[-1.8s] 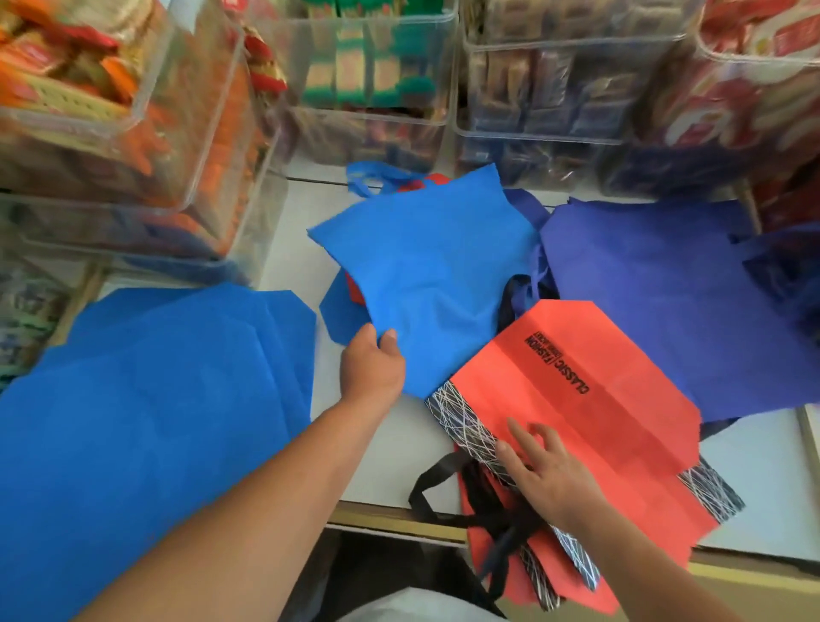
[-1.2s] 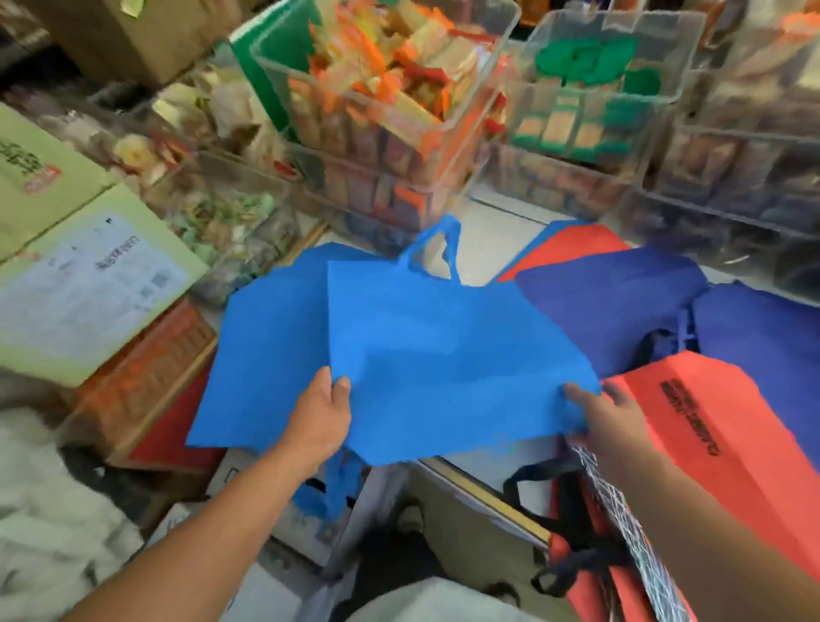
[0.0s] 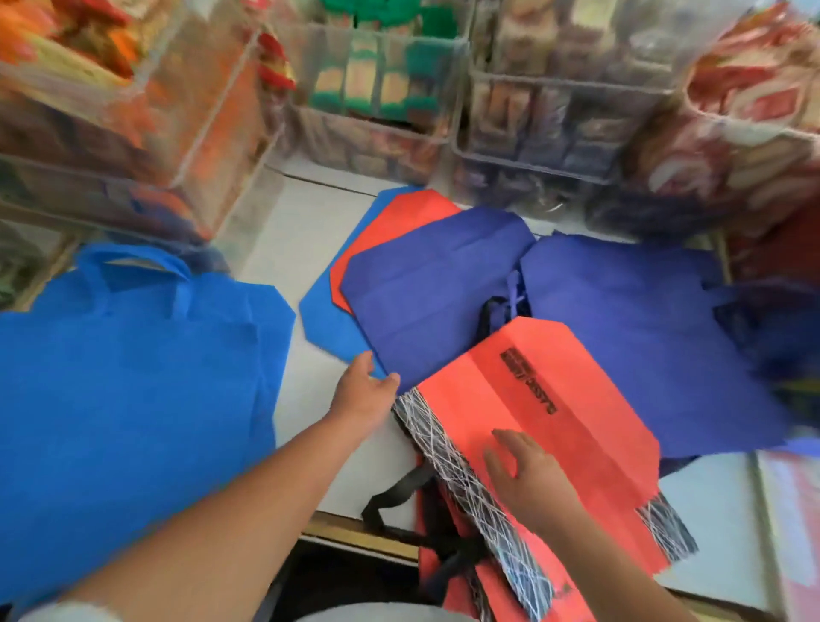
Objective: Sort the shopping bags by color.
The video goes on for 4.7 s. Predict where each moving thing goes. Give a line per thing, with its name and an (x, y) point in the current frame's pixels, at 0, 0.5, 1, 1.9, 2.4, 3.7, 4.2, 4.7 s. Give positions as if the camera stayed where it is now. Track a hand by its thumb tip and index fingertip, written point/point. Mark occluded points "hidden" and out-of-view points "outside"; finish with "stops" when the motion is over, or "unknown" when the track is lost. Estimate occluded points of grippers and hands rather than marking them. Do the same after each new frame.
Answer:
dark blue shopping bag: (433, 285) (437, 269) (357, 240) (673, 332) (681, 389) (679, 363) stops
small red shopping bag: (391, 224) (391, 224) (391, 224) (391, 224) (391, 224) (316, 189) (399, 425) (356, 482)
left hand: (397, 377)/(387, 366) (409, 329)/(399, 354) (296, 273)/(310, 282) (528, 379)/(521, 368) (449, 387)/(443, 370) (321, 244)/(323, 241) (419, 511)/(423, 516) (382, 538)/(393, 555)
right hand: (484, 454)/(490, 437) (505, 438)/(509, 411) (495, 331)/(518, 311) (703, 397)/(768, 371) (582, 404)/(609, 394) (448, 393)/(460, 374) (504, 456)/(532, 430) (453, 463)/(467, 403)

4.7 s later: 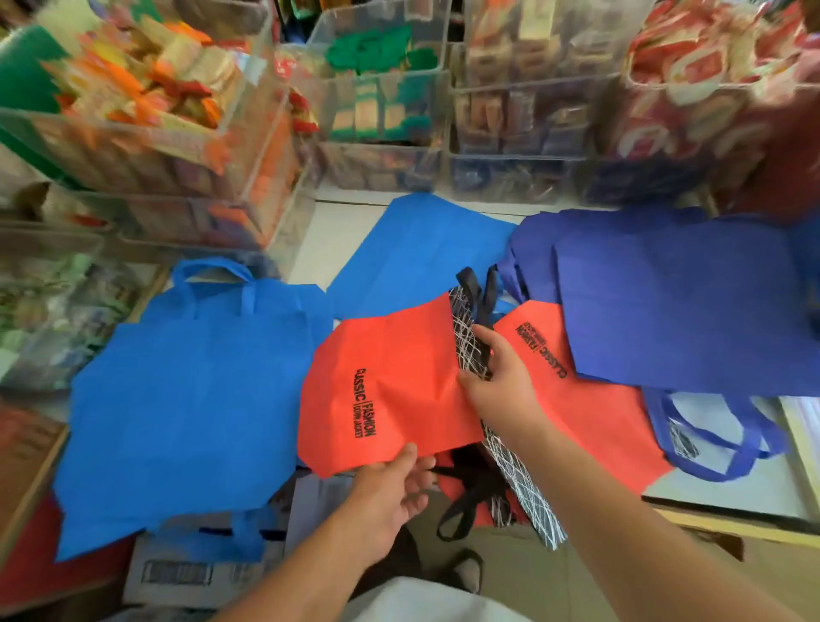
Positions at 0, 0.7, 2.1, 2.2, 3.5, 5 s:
light blue shopping bag: (416, 257) (416, 257) (316, 292) (300, 309) (200, 385) (200, 385)
small red shopping bag: (391, 382) (532, 382) (538, 374) (538, 374) (538, 405) (456, 382)
stack of red shopping bags: (577, 417) (577, 417) (577, 417) (577, 417) (484, 487) (519, 462)
left hand: (420, 449)/(429, 459) (463, 438)/(467, 444) (265, 317)/(267, 321) (230, 336)/(232, 340) (474, 430)/(435, 414) (390, 388)/(386, 380)
right hand: (467, 377)/(474, 331) (528, 430)/(549, 413) (414, 337)/(431, 326) (380, 325)/(410, 310) (592, 427)/(610, 413) (583, 362)/(594, 350)

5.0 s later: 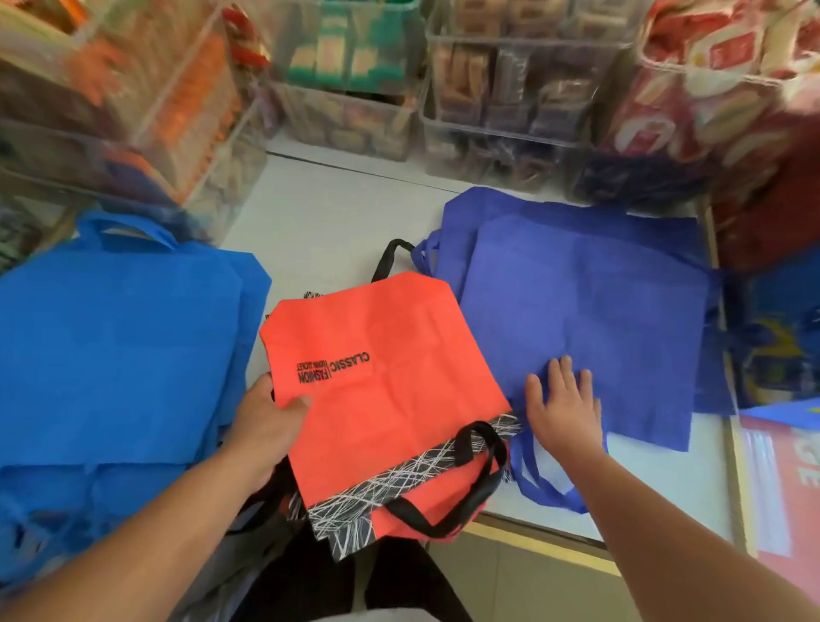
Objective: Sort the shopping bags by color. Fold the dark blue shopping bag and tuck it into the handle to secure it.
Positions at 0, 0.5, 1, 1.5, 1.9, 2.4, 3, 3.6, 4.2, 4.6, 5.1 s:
dark blue shopping bag: (583, 327) (610, 305) (591, 325) (591, 325) (591, 325) (591, 325) (591, 325) (558, 305) (559, 259) (558, 280) (405, 345)
small red shopping bag: (384, 391) (312, 341) (325, 269) (325, 228) (327, 220) (324, 204) (331, 215) stops
stack of red shopping bags: (429, 503) (352, 446) (319, 377) (313, 323) (320, 318) (308, 295) (302, 307) stops
stack of dark blue shopping bags: (464, 237) (464, 237) (464, 237) (464, 237) (464, 237) (464, 237) (464, 237) (703, 321) (677, 358) (585, 283) (585, 283)
left hand: (305, 391)/(302, 382) (230, 337)/(225, 328) (244, 241)/(248, 234) (269, 296)/(273, 294) (282, 311)/(283, 287) (314, 332)/(326, 317) (364, 314)/(359, 321) (471, 345)/(461, 360) (482, 308)/(477, 321) (496, 326)/(503, 334) (533, 487)/(543, 504)
right hand: (533, 381)/(549, 367) (540, 354)/(567, 335) (385, 318)/(397, 308) (343, 327)/(365, 308) (343, 309)/(377, 298) (375, 320)/(384, 315) (526, 376)/(521, 375) (594, 421)/(611, 389) (593, 366)/(600, 340) (629, 386)/(625, 366) (535, 412)/(547, 389)

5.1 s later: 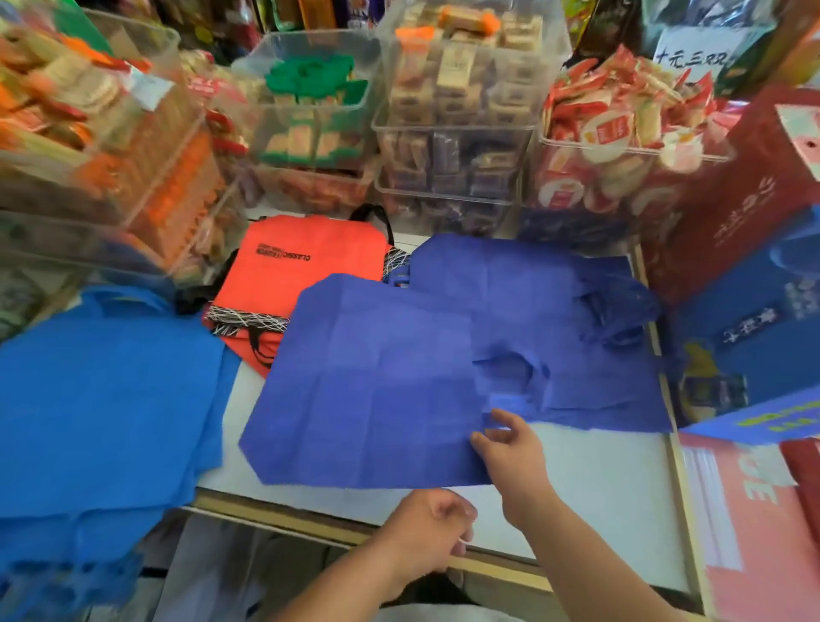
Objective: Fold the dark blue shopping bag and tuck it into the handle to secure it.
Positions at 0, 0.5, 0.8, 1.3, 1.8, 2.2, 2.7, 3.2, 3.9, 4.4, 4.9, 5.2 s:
dark blue shopping bag: (372, 385) (397, 390) (415, 380) (425, 405) (445, 418) (431, 414) (414, 433) (412, 436) (420, 449) (411, 455) (414, 448) (394, 417)
left hand: (470, 506)/(479, 522) (301, 465)/(294, 450) (322, 455)/(323, 444) (296, 425)/(294, 411) (338, 448)/(349, 436) (324, 404)/(324, 420) (338, 468)/(346, 408) (362, 472)/(367, 409) (338, 432)/(329, 433) (351, 455)/(356, 417) (340, 457)/(351, 421) (335, 468)/(331, 437)
right hand: (476, 438)/(488, 417) (479, 385)/(489, 366) (366, 438)/(389, 416) (406, 461)/(415, 442) (407, 477)/(422, 452) (528, 479)/(530, 465) (499, 397)/(504, 408) (419, 446)/(425, 410) (473, 462)/(487, 469) (474, 426)/(494, 421) (477, 401)/(480, 394) (418, 336)/(422, 312)

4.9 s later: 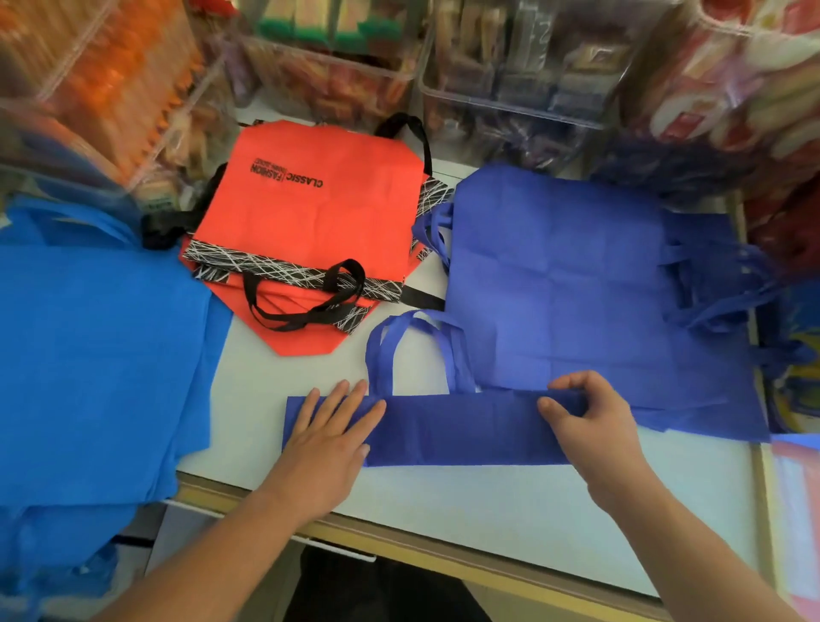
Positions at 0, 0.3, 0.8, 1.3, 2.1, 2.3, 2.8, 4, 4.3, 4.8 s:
dark blue shopping bag: (442, 430) (413, 390) (420, 387) (432, 421) (411, 418) (413, 415) (416, 419) (400, 411) (391, 408) (389, 422)
left hand: (361, 445)/(374, 401) (354, 459)/(350, 421) (394, 446)/(377, 425) (390, 422)/(402, 425) (401, 435)/(382, 416) (402, 443)/(365, 368) (414, 488)/(420, 404) (389, 422)/(395, 393) (373, 426)/(376, 381) (355, 475)/(342, 424)
right hand: (548, 398)/(554, 391) (474, 306)/(482, 274) (408, 412)/(413, 388) (430, 478)/(416, 436) (401, 379)/(401, 320) (395, 354)/(390, 335) (413, 354)/(414, 347) (411, 391)/(402, 380) (381, 403)/(381, 372) (383, 422)/(374, 383)

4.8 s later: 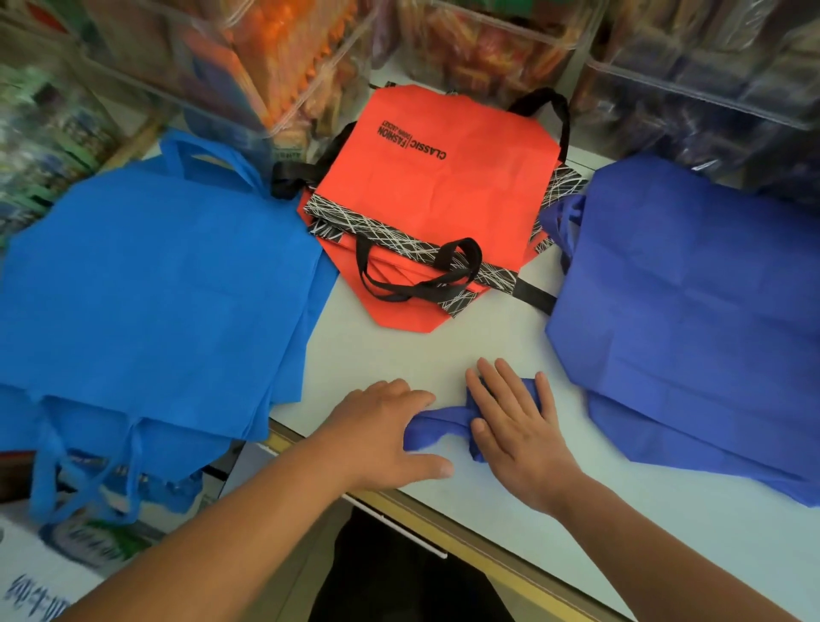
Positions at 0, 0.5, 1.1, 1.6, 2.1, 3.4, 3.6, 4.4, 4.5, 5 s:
dark blue shopping bag: (487, 418) (491, 436) (480, 423) (471, 419) (477, 424) (480, 422) (494, 432) (539, 454) (568, 467) (664, 567)
left hand: (448, 465)/(433, 408) (446, 459)/(425, 454) (405, 383)/(393, 410) (406, 440)/(422, 416) (373, 438)/(390, 451) (419, 384)/(412, 411) (424, 385)/(416, 410) (463, 390)/(465, 417) (476, 398)/(475, 425) (623, 469)/(599, 492)
right hand: (481, 416)/(472, 373) (486, 433)/(472, 388) (459, 412)/(466, 400) (464, 406)/(464, 407) (465, 406)/(463, 411) (471, 404)/(467, 412) (495, 408)/(497, 380) (552, 412)/(551, 407) (579, 428)/(581, 422) outside/(736, 552)

